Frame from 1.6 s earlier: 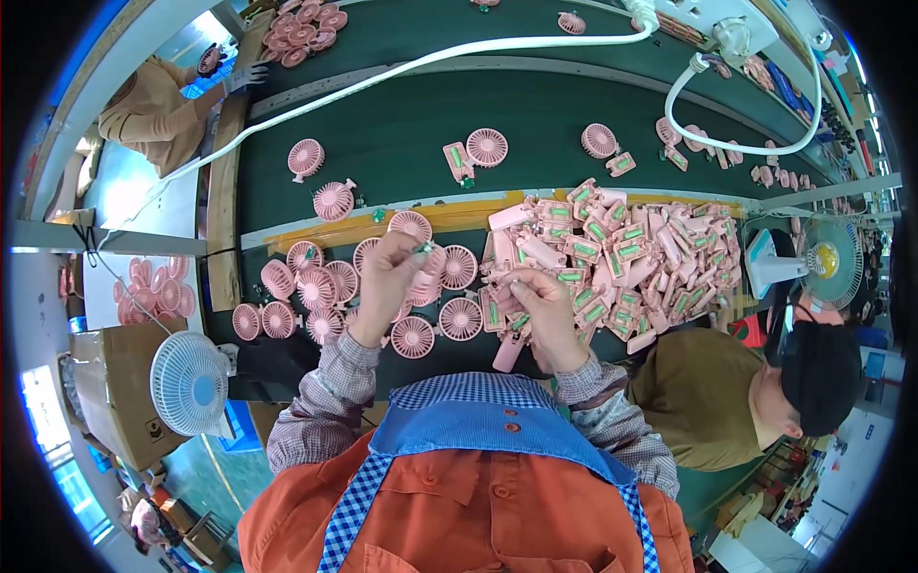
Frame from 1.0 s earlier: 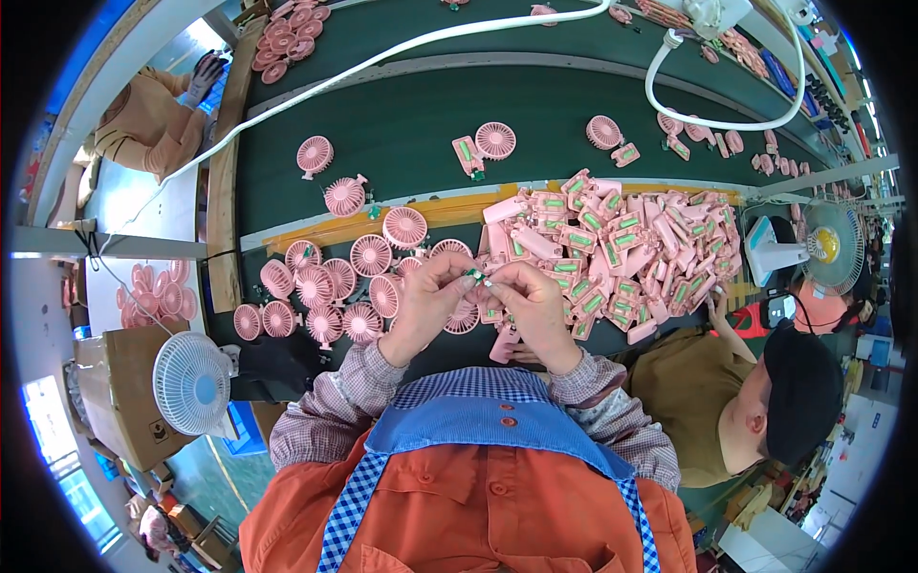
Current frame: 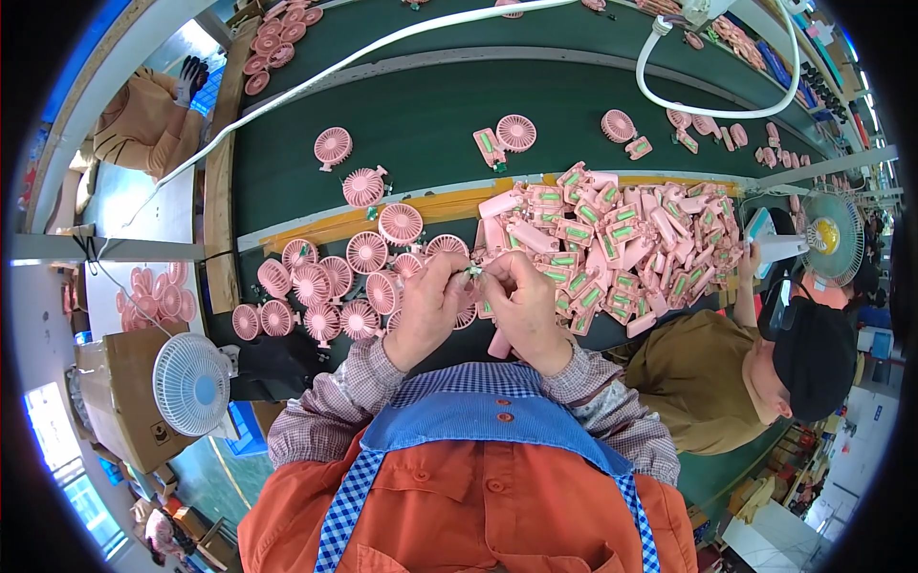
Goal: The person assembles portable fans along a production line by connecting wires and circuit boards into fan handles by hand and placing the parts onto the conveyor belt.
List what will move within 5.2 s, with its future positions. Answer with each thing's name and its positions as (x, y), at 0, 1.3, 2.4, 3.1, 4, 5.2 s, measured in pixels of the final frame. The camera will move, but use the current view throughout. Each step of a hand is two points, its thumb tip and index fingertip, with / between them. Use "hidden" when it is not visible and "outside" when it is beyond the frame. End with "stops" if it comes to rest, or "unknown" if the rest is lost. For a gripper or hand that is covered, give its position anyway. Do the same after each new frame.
pink round fan head: (460, 304) (391, 245) (359, 159) stops
pink fan handle with green battery: (485, 302) (405, 214) (333, 172) stops
pink round fan head: hidden (457, 217) (457, 217) (454, 219) (453, 225) (463, 269)
left hand: (463, 278)/(466, 269) (376, 207)/(377, 206) (313, 203)/(301, 201) (457, 238)/(463, 226) (489, 236)/(491, 221) (473, 246)/(475, 235)
right hand: (483, 277)/(493, 273) (514, 258)/(511, 248) (507, 230)/(509, 231) (507, 248)/(506, 240) (518, 263)/(516, 261) (501, 257)/(501, 256)

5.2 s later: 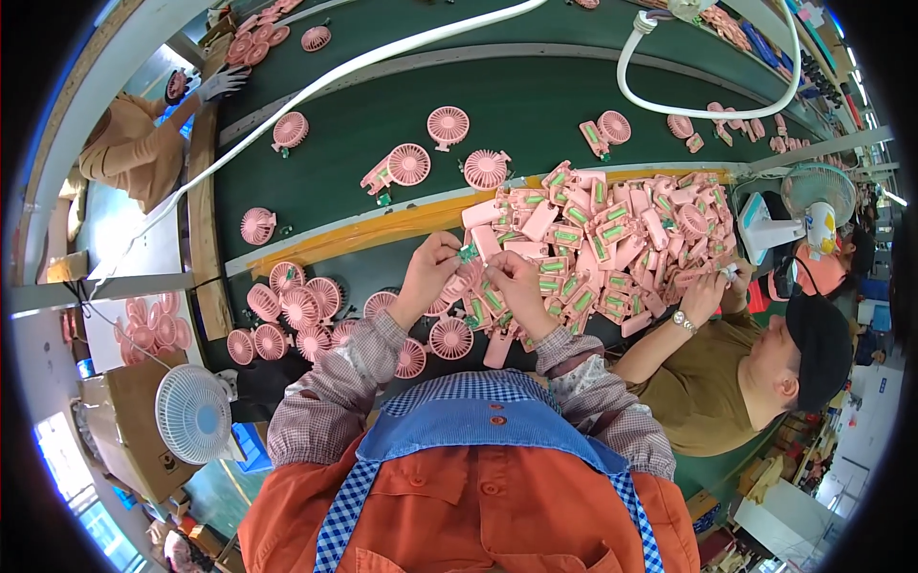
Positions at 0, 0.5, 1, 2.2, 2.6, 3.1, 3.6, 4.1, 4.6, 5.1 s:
pink round fan head: (449, 286) (452, 296) (449, 299) hidden hidden hidden hidden hidden (505, 157) (488, 138)
pink fan handle with green battery: (491, 297) (472, 303) (467, 302) (466, 308) (469, 303) (479, 307) (480, 306) (493, 297) (544, 128) (472, 120)
left hand: (459, 260)/(459, 249) (467, 273)/(468, 258) (460, 272)/(464, 255) (460, 280)/(466, 275) (459, 276)/(463, 271) (463, 285)/(468, 280) (468, 296)/(472, 288) (464, 281)/(463, 277) (440, 156)/(445, 155) (405, 139)/(414, 138)
right hand: (487, 270)/(487, 269) (475, 271)/(476, 272) (475, 270)/(477, 272) (478, 282)/(481, 275) (476, 277)/(484, 272) (479, 287)/(482, 281) (480, 293)/(485, 292) (478, 286)/(479, 279) (509, 199)/(514, 195) (516, 201)/(515, 202)

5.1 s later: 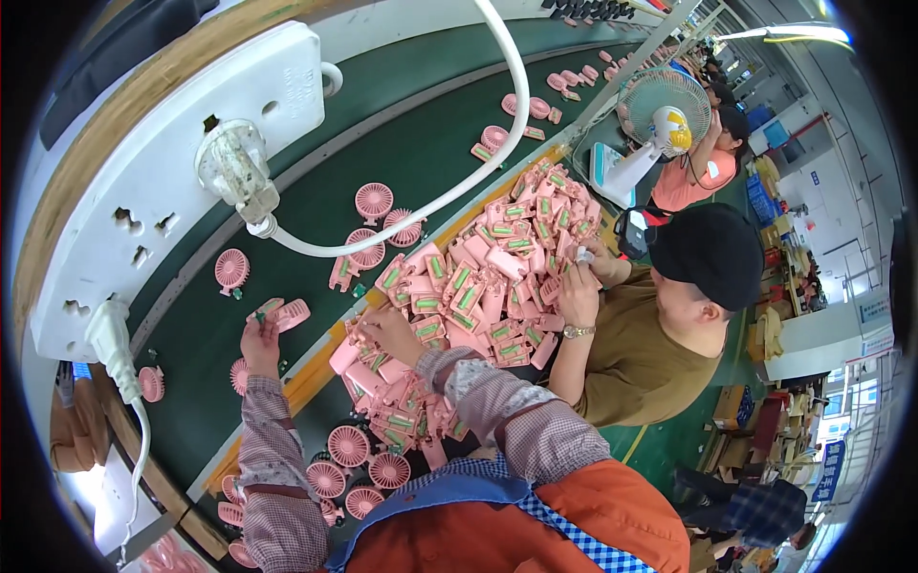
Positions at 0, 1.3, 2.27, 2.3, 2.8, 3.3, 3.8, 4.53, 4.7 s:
pink round fan head: (291, 314) (379, 195) stops
pink fan handle with green battery: (267, 311) (261, 348) stops
pink round fan head: (244, 375) (271, 356) (347, 470) (348, 470) (352, 479) (348, 490) (341, 499) (308, 456) (302, 446)
pink fan handle with green battery: hidden (378, 440) (361, 486) (362, 487) (366, 495) (361, 504) (359, 502) (373, 491) (373, 482)
left hand: (251, 318)/(257, 312) (304, 345)/(305, 341) (348, 436)/(346, 429) (349, 437)/(347, 430) (347, 445)/(349, 438) (347, 449)/(345, 443) (346, 451)/(341, 445) (364, 451)/(366, 445) (369, 449)/(369, 447)
right hand: (365, 327)/(366, 327) (385, 413)/(384, 415) (360, 435)/(361, 434) (360, 436)/(362, 435) (365, 441)/(367, 435) (366, 442)/(364, 434) (361, 443)/(364, 437) (378, 443)/(379, 441) (379, 442)/(382, 439)

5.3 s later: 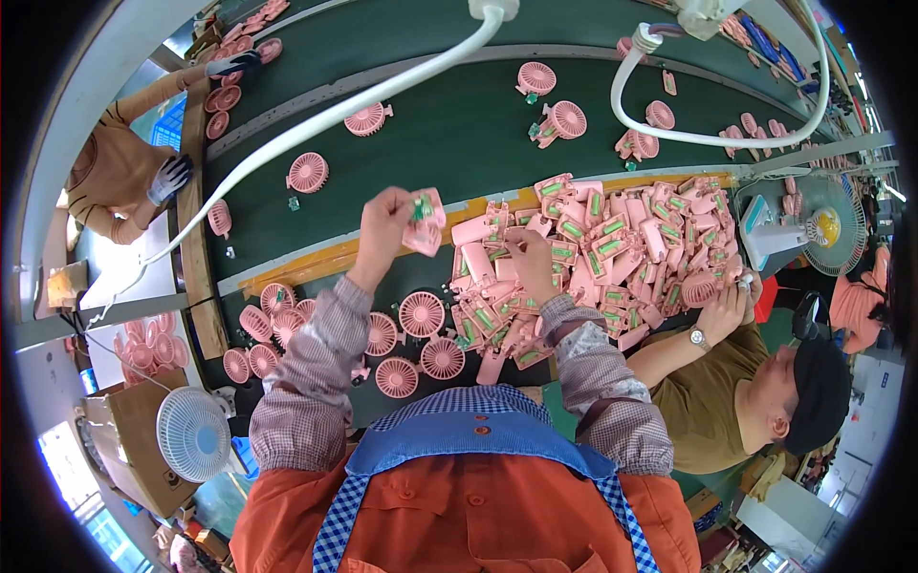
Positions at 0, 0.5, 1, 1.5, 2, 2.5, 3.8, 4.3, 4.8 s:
pink round fan head: (422, 236) (584, 128) (462, 197) (437, 206) (500, 225) stops
pink fan handle with green battery: (427, 208) (543, 106) (426, 178) (396, 195) (457, 210) stops
pink round fan head: (307, 172) (307, 172) (307, 172) (307, 172) (307, 172) (307, 172) (395, 371) (413, 398) (404, 426)
pink fan handle with green battery: hidden hidden hidden hidden (440, 341) (436, 328) (399, 435) (431, 462) (433, 468)
left hand: (412, 207)/(413, 209) (412, 149)/(429, 142) (369, 183)/(377, 181) (432, 189)/(438, 190) (350, 195)/(350, 190) (359, 194)/(364, 181) (437, 297)/(435, 286) (448, 306)/(453, 299) (449, 312)/(449, 303)
right hand: (507, 244)/(508, 237) (503, 251)/(506, 243) (491, 288)/(491, 280) (512, 308)/(513, 298) (486, 306)/(478, 300) (475, 315)/(470, 313) (461, 308)/(458, 306) (466, 310)/(469, 310) (467, 314)/(474, 312)

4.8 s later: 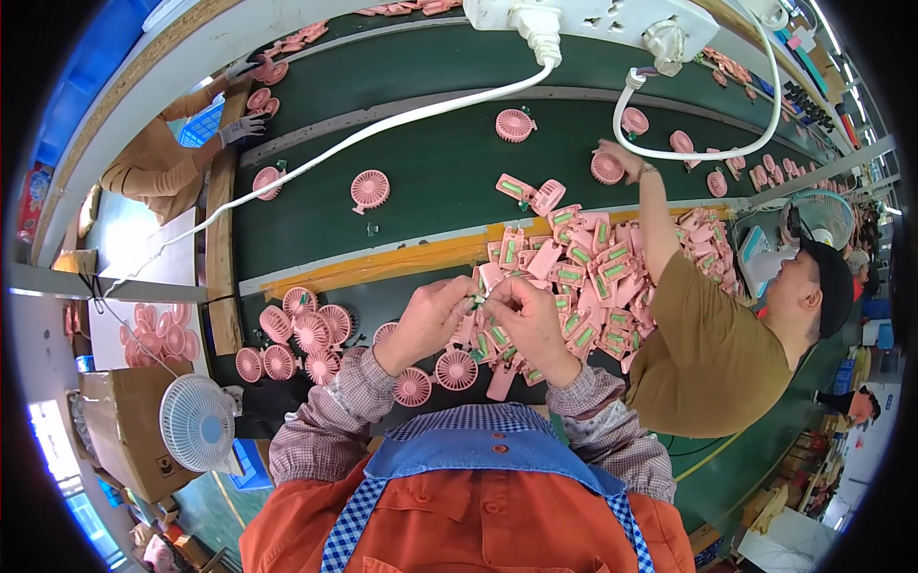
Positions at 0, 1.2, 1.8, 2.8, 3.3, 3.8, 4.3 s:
pink round fan head: (462, 327) (496, 163) (512, 149) stops
pink fan handle with green battery: (495, 332) (509, 136) (493, 126) stops
pink round fan head: (370, 189) (370, 189) (370, 189) (442, 171) (454, 238) (468, 273) (457, 322)
pink fan handle with green battery: hidden hidden hidden (499, 285) (508, 299) (506, 312) (502, 328)
left hand: (472, 303)/(473, 294) (472, 167)/(475, 167) (416, 196)/(417, 189) (444, 214)/(449, 209) (450, 236)/(453, 224) (466, 271)/(461, 257) (487, 304)/(486, 291)
right hand: (487, 306)/(493, 304) (542, 291)/(542, 285) (521, 259)/(521, 249) (508, 277)/(504, 277) (517, 272)/(508, 277) (514, 284)/(510, 279) (497, 302)/(499, 299)

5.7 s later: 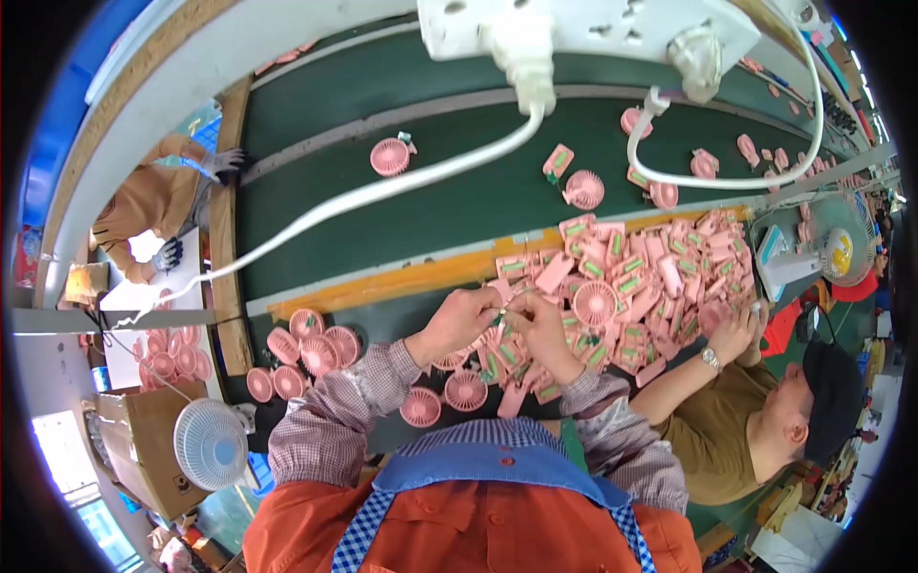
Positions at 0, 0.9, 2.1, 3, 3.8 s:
pink round fan head: (456, 351) (474, 195) (525, 170) stops
pink fan handle with green battery: (502, 344) (452, 173) (501, 157) stops
pink round fan head: (390, 156) (390, 156) hidden (427, 222) (473, 312)
pink fan handle with green battery: hidden hidden (497, 352) (545, 330) (507, 311)
left hand: (493, 308)/(497, 302) (421, 207)/(423, 208) (428, 207)/(428, 197) (460, 219)/(458, 215) (477, 292)/(479, 280)
right hand: (510, 311)/(515, 307) (541, 317)/(541, 307) (513, 336)/(508, 327) (560, 304)/(554, 301) (522, 304)/(515, 301)

